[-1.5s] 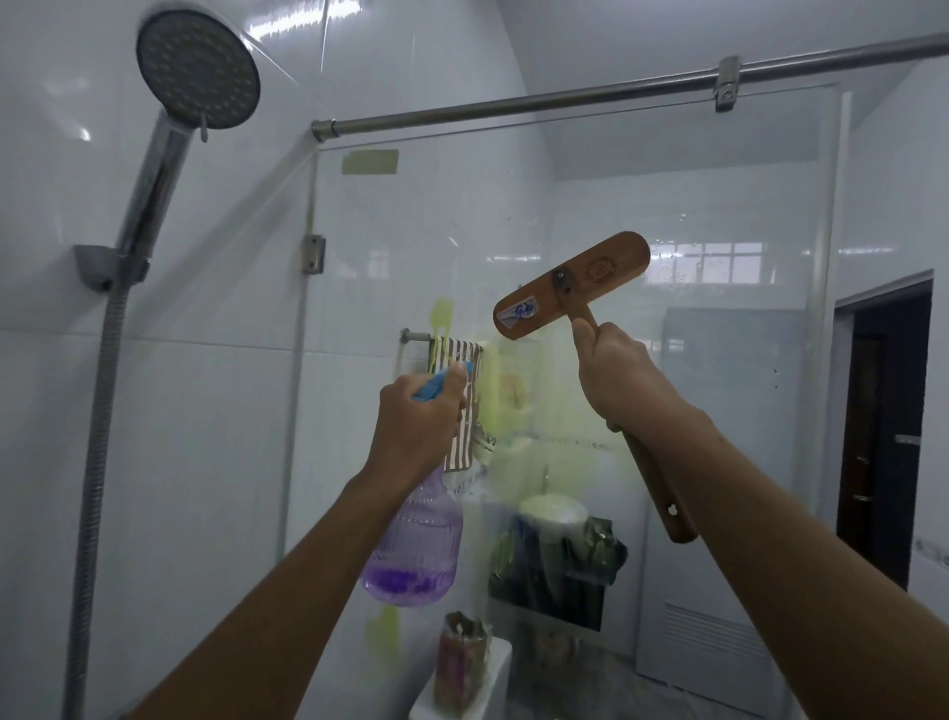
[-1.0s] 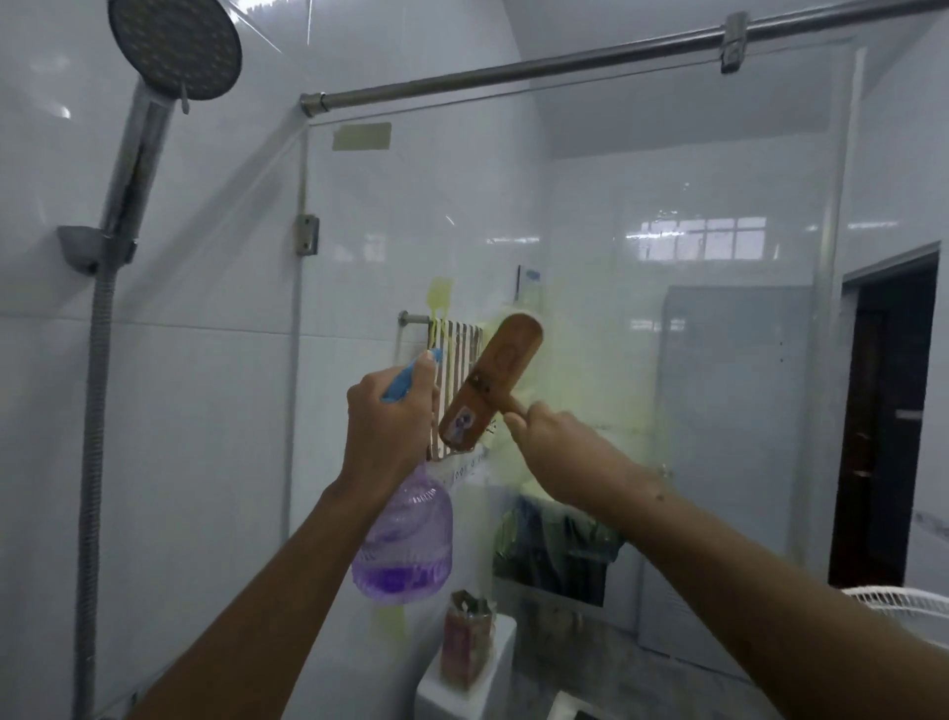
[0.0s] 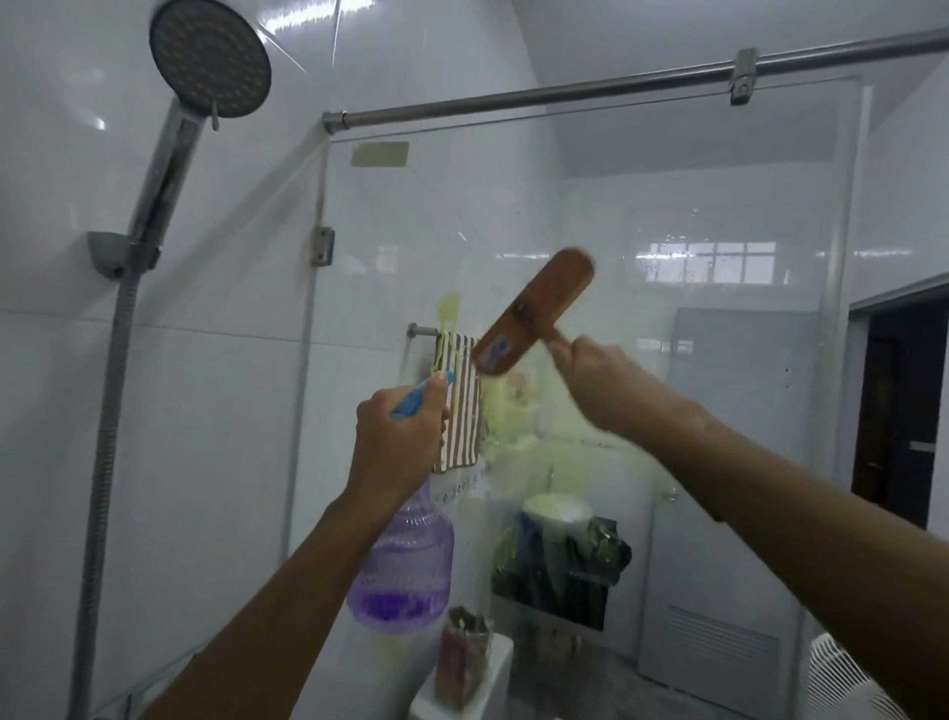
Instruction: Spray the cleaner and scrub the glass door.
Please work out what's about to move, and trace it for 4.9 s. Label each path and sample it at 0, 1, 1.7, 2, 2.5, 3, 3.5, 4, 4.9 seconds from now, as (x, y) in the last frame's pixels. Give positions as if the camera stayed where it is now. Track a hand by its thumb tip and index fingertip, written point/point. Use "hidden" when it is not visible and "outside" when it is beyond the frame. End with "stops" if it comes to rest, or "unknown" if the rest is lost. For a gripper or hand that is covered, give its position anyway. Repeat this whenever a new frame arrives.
purple spray bottle with blue trigger: (403, 549) (391, 562) (386, 567) (371, 552) (327, 504) (308, 499) (309, 495) (293, 487) (347, 446)
wooden scrub brush: (541, 321) (555, 372) (585, 286) (499, 372) (474, 278) (486, 239) (425, 339) (450, 314) (491, 259)
left hand: (438, 371)/(443, 413) (433, 384)/(437, 434) (428, 382)/(435, 427) (412, 374)/(419, 421) (372, 352)/(379, 394) (352, 348)/(362, 390) (351, 345)/(361, 384) (344, 341)/(351, 379) (391, 306)/(393, 350)
right hand: (560, 349)/(568, 362) (570, 394)/(590, 417) (592, 302)/(604, 335) (515, 388)/(539, 407) (487, 293)/(513, 318) (500, 253)/(522, 280) (439, 350)/(469, 367) (466, 330)/(494, 343) (497, 277)/(497, 306)

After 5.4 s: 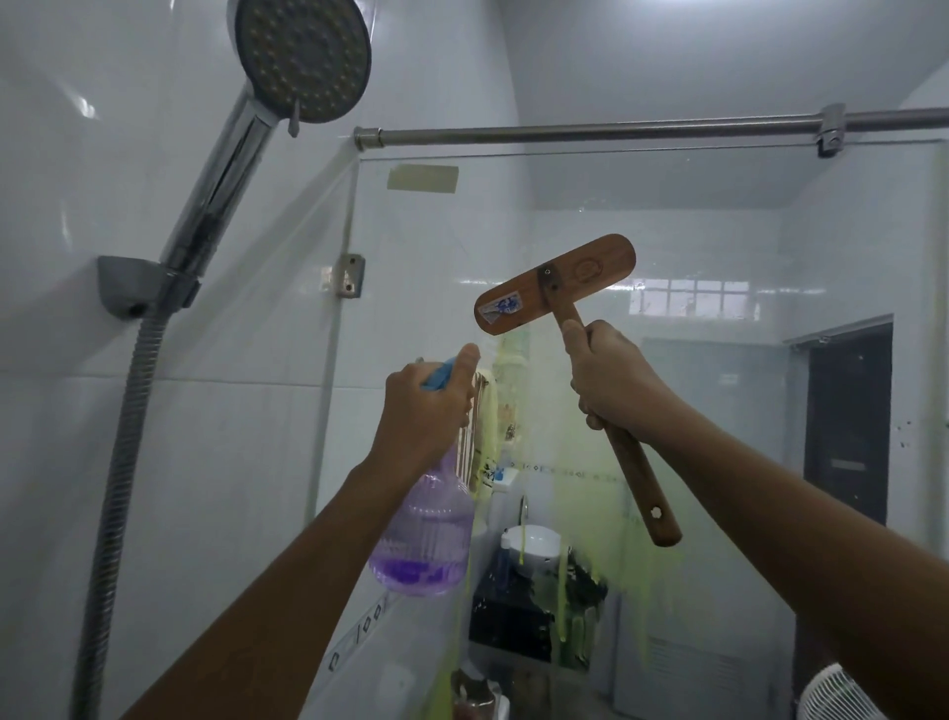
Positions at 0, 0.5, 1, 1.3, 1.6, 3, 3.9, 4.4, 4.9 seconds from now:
purple spray bottle with blue trigger: (424, 515) (381, 594) (363, 651) (350, 719) outside outside outside outside outside
wooden scrub brush: (560, 300) (504, 460) (482, 499) (489, 436) (474, 471) (483, 564) (475, 579) (435, 651) (440, 672)
left hand: (472, 347)/(468, 398) (414, 404)/(415, 450) (406, 444)/(407, 497) (397, 505)/(397, 563) (381, 543)/(385, 594) (396, 634)/(396, 690) outside outside outside
right hand: (567, 321)/(567, 351) (508, 486)/(507, 506) (486, 534)/(487, 550) (493, 473)/(494, 491) (471, 505)/(467, 524) (480, 607)/(465, 630) (468, 630)/(454, 655) (425, 707)/outside outside

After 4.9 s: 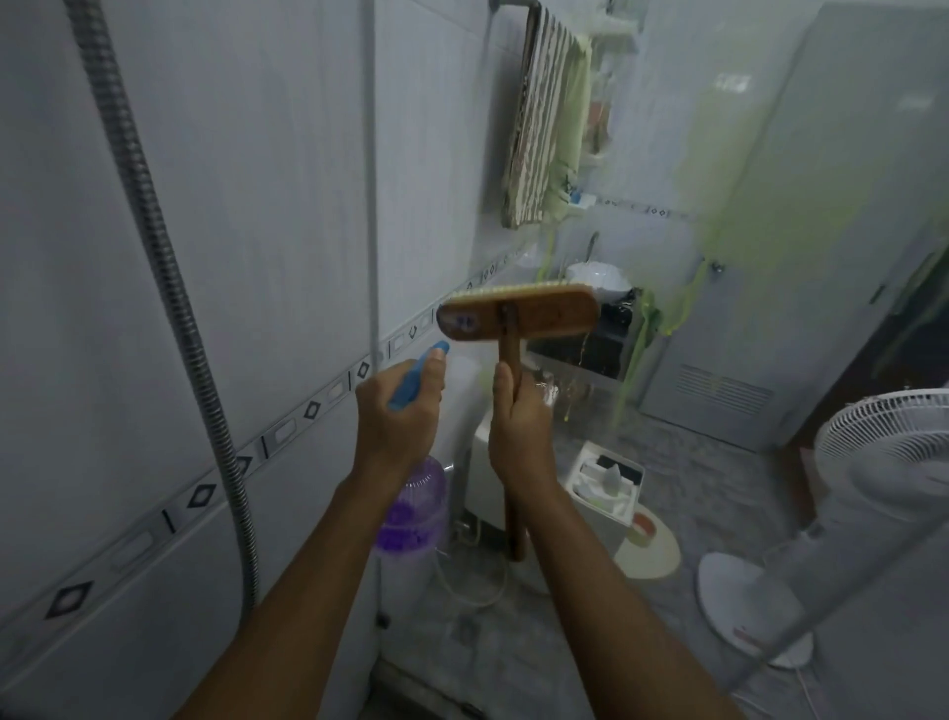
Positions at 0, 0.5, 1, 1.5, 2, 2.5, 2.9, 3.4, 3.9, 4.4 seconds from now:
purple spray bottle with blue trigger: (414, 496) (411, 492) (424, 481) (409, 454) (412, 508) (487, 485) (586, 467) (622, 437) (621, 434) (571, 469)
wooden scrub brush: (513, 328) (513, 335) (511, 246) (516, 319) (504, 400) (763, 208) (893, 209) (935, 167) (920, 141) (702, 351)
left hand: (432, 353)/(437, 388) (425, 347)/(434, 383) (434, 331)/(447, 366) (420, 299)/(432, 337) (438, 369)/(441, 407) (542, 337)/(534, 382) (664, 288)/(625, 353) (708, 254)/(663, 325) (703, 243)/(667, 313) (617, 299)/(617, 346)
right hand: (501, 367)/(486, 381) (504, 378)/(487, 389) (502, 285)/(489, 317) (513, 358)/(496, 378) (501, 439)/(488, 455) (747, 245)/(700, 298) (887, 247)/(820, 298) (934, 205)/(850, 265) (914, 178)/(836, 248) (687, 393)/(644, 411)

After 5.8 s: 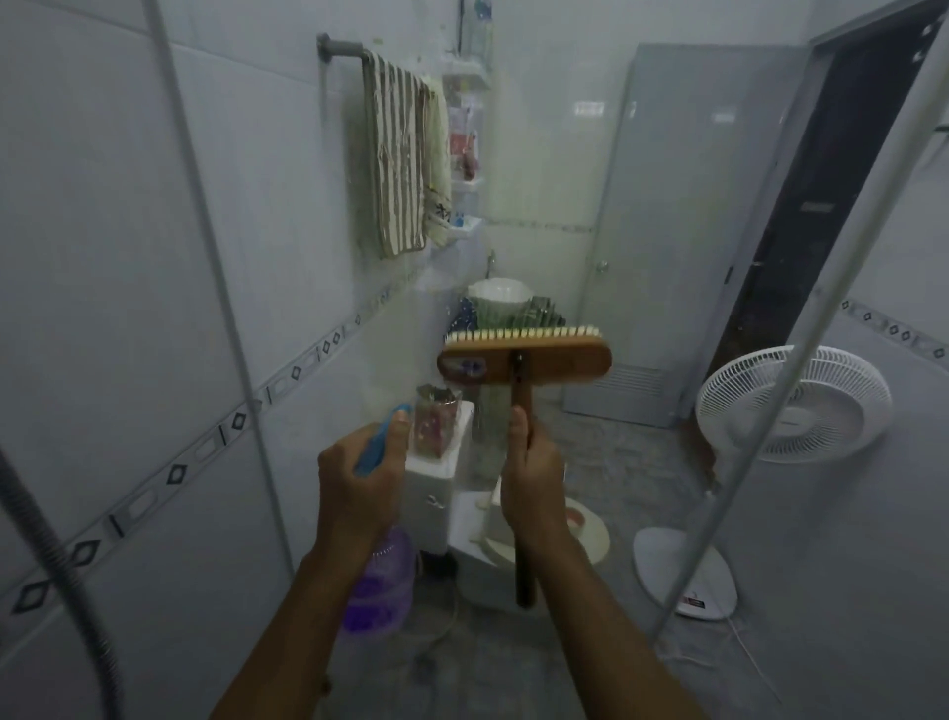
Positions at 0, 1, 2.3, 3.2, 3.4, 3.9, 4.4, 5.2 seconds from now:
purple spray bottle with blue trigger: (380, 570) (423, 501) (361, 362) (227, 289) (245, 301) (392, 325) (489, 332) (531, 307)
wooden scrub brush: (523, 371) (538, 384) (580, 99) outside outside outside (783, 4) (782, 4)
left hand: (396, 415)/(407, 453) (447, 348)/(453, 391) (380, 154)/(384, 240) (215, 7)/(249, 108) (243, 25)/(273, 123) (435, 84)/(424, 180) (580, 105)/(555, 194) (636, 30)/(599, 134)
right hand: (518, 415)/(494, 437) (537, 424)/(512, 450) (579, 133)/(561, 211) outside/(418, 12) outside/(433, 41) outside/(668, 82) (781, 34)/(739, 133) (779, 38)/(732, 141)

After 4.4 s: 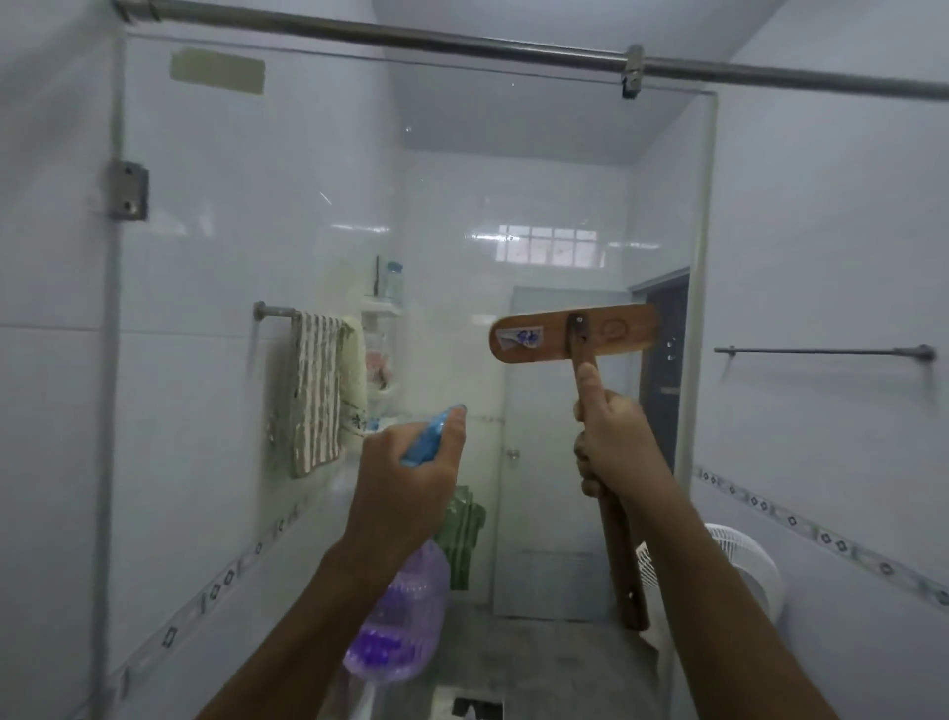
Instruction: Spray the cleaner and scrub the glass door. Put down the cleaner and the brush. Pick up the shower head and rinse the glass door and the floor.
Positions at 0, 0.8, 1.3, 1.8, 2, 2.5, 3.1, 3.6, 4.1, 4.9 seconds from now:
purple spray bottle with blue trigger: (402, 598) (439, 570) (380, 615) outside outside outside hidden hidden hidden hidden
wooden scrub brush: (580, 349) (577, 351) (496, 341) (423, 653) outside outside outside outside outside outside
left hand: (463, 413)/(452, 461) (493, 372)/(480, 422) (411, 418)/(404, 461) (299, 590)/(302, 633) outside outside unknown
right hand: (584, 363)/(575, 415) (583, 366)/(572, 422) (501, 353)/(488, 402) (411, 708)/outside outside outside outside outside outside outside

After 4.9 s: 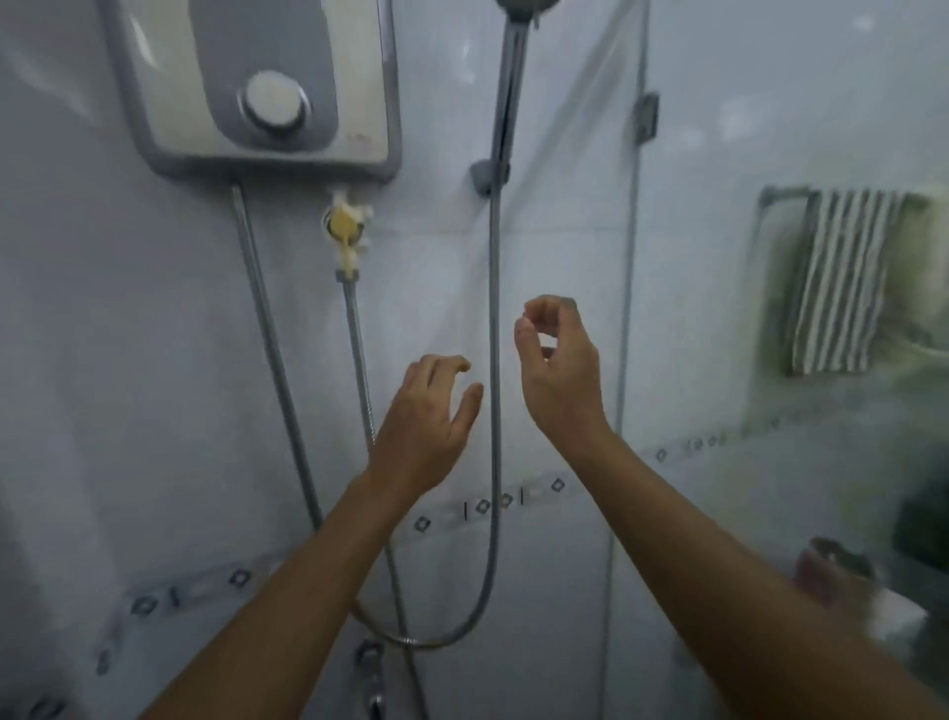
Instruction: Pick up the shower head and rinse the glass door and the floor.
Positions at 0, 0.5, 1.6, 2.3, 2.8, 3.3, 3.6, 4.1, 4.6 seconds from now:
chrome handheld shower head: (515, 52) (515, 52) (492, 326) (461, 573) (477, 549) (580, 477) (786, 378) outside outside
flexible metal shower hose: (494, 490) (494, 490) (480, 549) outside outside (513, 646) (619, 566) (825, 635) outside
left hand: (475, 385)/(466, 371) (511, 263)/(481, 288) (466, 511)/(481, 559) (392, 699)/outside (391, 675)/(435, 711) (487, 570)/(515, 649) (627, 514)/(611, 576) (810, 590)/(791, 640) outside
right hand: (523, 322)/(524, 316) (504, 73)/(534, 63) (486, 354)/(474, 367) (463, 615)/(448, 641) (480, 590)/(463, 612) (576, 514)/(560, 526) (771, 428)/(729, 448) outside outside

